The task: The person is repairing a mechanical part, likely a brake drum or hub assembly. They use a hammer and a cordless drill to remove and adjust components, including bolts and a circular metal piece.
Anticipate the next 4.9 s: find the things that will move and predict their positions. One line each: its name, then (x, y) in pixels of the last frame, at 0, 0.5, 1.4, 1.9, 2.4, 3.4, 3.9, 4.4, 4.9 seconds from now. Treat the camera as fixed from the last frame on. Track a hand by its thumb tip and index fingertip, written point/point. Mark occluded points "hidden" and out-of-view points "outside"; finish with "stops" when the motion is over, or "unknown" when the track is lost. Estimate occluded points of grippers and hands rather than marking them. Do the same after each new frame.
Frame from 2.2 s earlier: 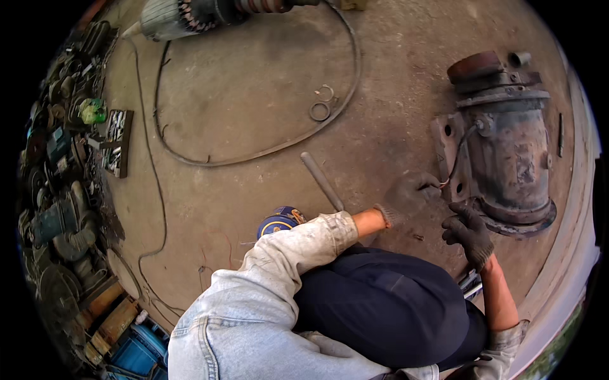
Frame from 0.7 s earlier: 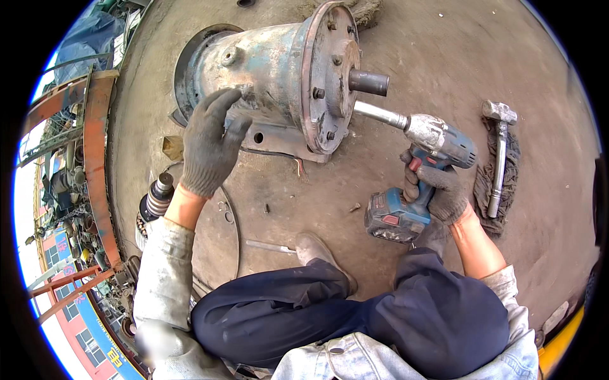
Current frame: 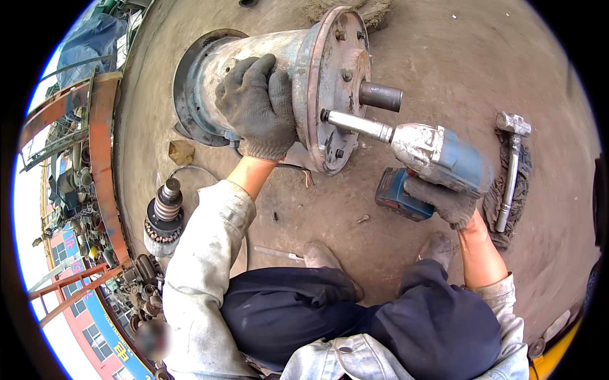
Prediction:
blue cordless impact wrench: (428, 168) (423, 166) (445, 126) (419, 130) (419, 127) (417, 129) (431, 175) (407, 195) (405, 195)
left hand: (284, 73)/(272, 58) (285, 75)/(273, 60) (258, 87)/(253, 69) (266, 95)/(251, 74) (270, 93)/(251, 73) (262, 92)/(253, 75) (265, 87)/(258, 70) (266, 83)/(262, 67) (271, 82)/(264, 66)
right hand: (417, 184)/(412, 156) (404, 180)/(402, 165) (434, 122)/(430, 119) (404, 123)/(404, 125) (406, 116)/(405, 119) (400, 125)/(403, 129) (420, 172)/(414, 165) (391, 209)/(386, 199) (387, 208)/(387, 202)

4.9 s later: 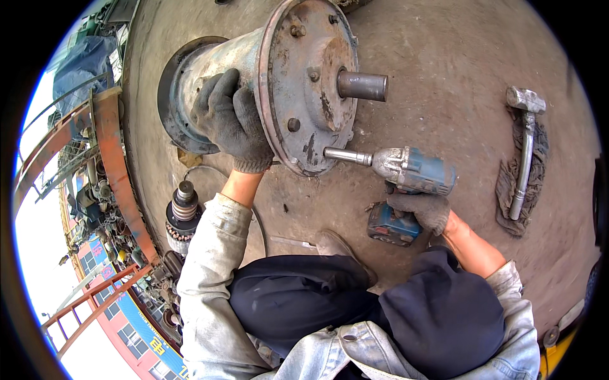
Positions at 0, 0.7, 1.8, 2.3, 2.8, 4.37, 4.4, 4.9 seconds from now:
blue cordless impact wrench: (407, 184) (405, 188) (431, 74) (435, 67) (430, 68) (474, 112) (473, 112) (474, 149)
left hand: (243, 91)/(235, 75) (242, 94)/(231, 77) (246, 98)/(233, 77) (246, 99)/(233, 79) (246, 99)/(234, 79) (268, 86)/(246, 68) (267, 86)/(246, 68) (262, 81)/(242, 66)
right hand: (389, 199)/(389, 192) (403, 203)/(392, 181) (413, 72)/(404, 66) (417, 67)/(409, 60) (412, 67)/(409, 62) (448, 123)/(436, 98) (447, 122)/(435, 97) (460, 141)/(453, 137)

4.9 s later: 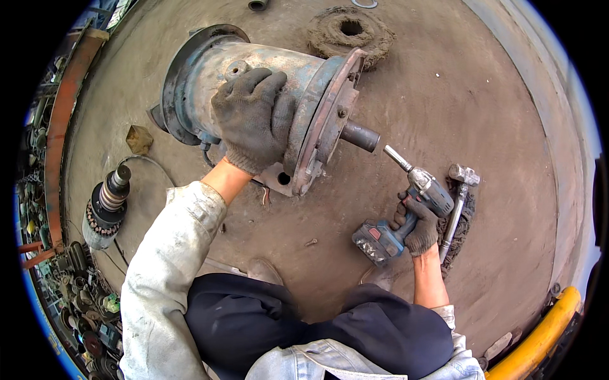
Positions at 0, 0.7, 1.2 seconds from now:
blue cordless impact wrench: (414, 209) (371, 240) (375, 239)
left hand: (290, 98)/(282, 76) (276, 94)/(272, 72) (267, 64)/(262, 52)
right hand: (407, 201)/(401, 197) (385, 252)/(388, 249) (445, 219)/(459, 211)

